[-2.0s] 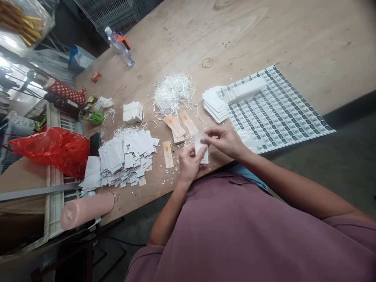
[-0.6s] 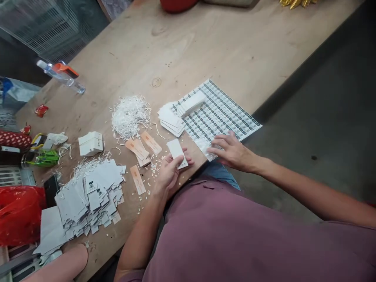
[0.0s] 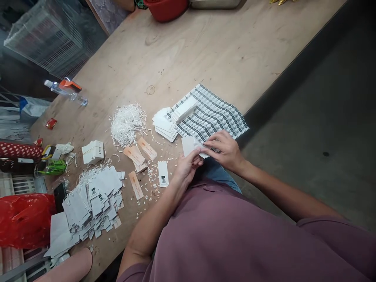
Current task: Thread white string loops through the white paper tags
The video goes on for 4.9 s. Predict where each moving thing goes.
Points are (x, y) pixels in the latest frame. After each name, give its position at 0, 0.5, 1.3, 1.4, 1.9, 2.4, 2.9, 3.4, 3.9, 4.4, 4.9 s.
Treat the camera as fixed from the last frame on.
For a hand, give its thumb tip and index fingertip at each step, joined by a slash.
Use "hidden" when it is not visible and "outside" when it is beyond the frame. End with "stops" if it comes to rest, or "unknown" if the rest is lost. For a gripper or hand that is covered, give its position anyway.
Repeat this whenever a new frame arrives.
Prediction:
white paper tag: (188, 147) (170, 155) (166, 166) (164, 165) (164, 165) (163, 165) (165, 169) (162, 170) (163, 177) stops
small black sticker: hidden (185, 152) (162, 151) (162, 165) (165, 172) (164, 174) (163, 176) (161, 176) stops
left hand: (204, 147)/(197, 151) (184, 157)/(179, 162) (163, 180)/(165, 170) (162, 181)/(163, 169) (162, 181)/(163, 169) (160, 179)/(161, 170) (160, 180)/(165, 175) (174, 168)/(175, 164) (204, 146)/(202, 145) (184, 147)/(190, 154) (160, 129)/(156, 124)
right hand: (202, 148)/(201, 148) (186, 163)/(186, 162) (158, 153)/(160, 150) (157, 164)/(162, 164) (161, 172)/(163, 174) (161, 172)/(162, 174) (154, 170)/(154, 160) (211, 157)/(203, 156) (202, 144)/(200, 144) (192, 155)/(193, 156) (190, 135)/(189, 136)

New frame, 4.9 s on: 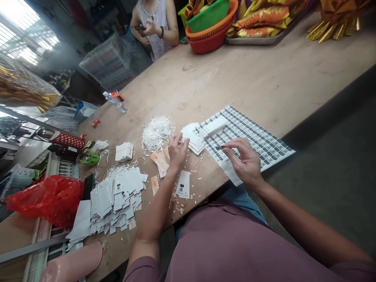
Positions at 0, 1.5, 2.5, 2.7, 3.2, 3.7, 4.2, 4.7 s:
white paper tag: hidden (180, 158) (178, 163) (178, 163) (177, 165) (177, 166) (177, 167) (178, 173)
small black sticker: (220, 147) (188, 149) (181, 170) (180, 170) hidden hidden hidden (177, 176)
left hand: (191, 140)/(187, 135) (182, 168)/(183, 169) (178, 174)/(181, 173) (179, 175)/(181, 174) (179, 176)/(181, 174) (178, 178)/(180, 176) (180, 178)/(181, 176) (180, 182)/(181, 182)
right hand: (224, 150)/(222, 150) (187, 147)/(188, 148) (179, 167)/(180, 169) (178, 167)/(180, 169) (178, 168)/(179, 171) (178, 169)/(179, 172) (178, 170)/(179, 172) (174, 161)/(176, 148)

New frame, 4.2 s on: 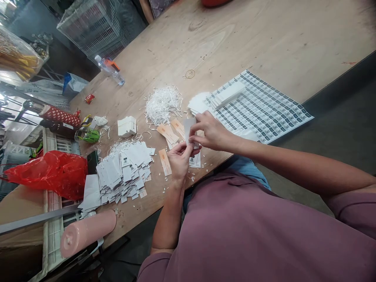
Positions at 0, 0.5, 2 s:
white paper tag: (190, 133) (192, 138) (184, 146)
small black sticker: hidden (191, 142) (185, 149)
left hand: (196, 141)/(195, 142) (196, 146)/(194, 149) (171, 139)/(172, 142)
right hand: (190, 137)/(191, 139) (189, 124)/(190, 111) (182, 139)/(176, 133)

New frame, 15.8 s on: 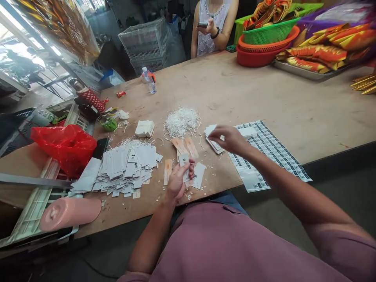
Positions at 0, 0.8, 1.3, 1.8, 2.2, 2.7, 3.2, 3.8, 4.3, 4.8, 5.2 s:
white paper tag: (184, 166) (166, 149) (187, 138) (182, 140) (178, 145) (179, 148) (178, 154) (184, 150) (181, 152) (191, 155) (191, 156)
small black sticker: (184, 161) (165, 148) hidden hidden hidden hidden hidden hidden hidden hidden hidden
white string loop: hidden (198, 127) (199, 137) (196, 145) (192, 146) (193, 148) (196, 151) (200, 150) (203, 149) (208, 155) (207, 156)
left hand: (193, 162)/(195, 163) (177, 143)/(179, 143) (204, 135)/(200, 139) (197, 136)/(195, 140) (193, 140)/(192, 143) (192, 145)/(194, 146) (192, 151)/(193, 150) (201, 149)/(197, 154) (198, 152)/(194, 156) (209, 155)/(205, 158) (209, 157)/(204, 161)
right hand: (208, 140)/(206, 143) (199, 126)/(199, 128) (201, 137)/(200, 139) (197, 146)/(196, 144) (194, 144)/(193, 144) (197, 150)/(197, 149) (199, 149)/(199, 147) (199, 152)/(198, 149) (208, 148)/(209, 146) (209, 157)/(207, 155) (210, 158)/(207, 154)

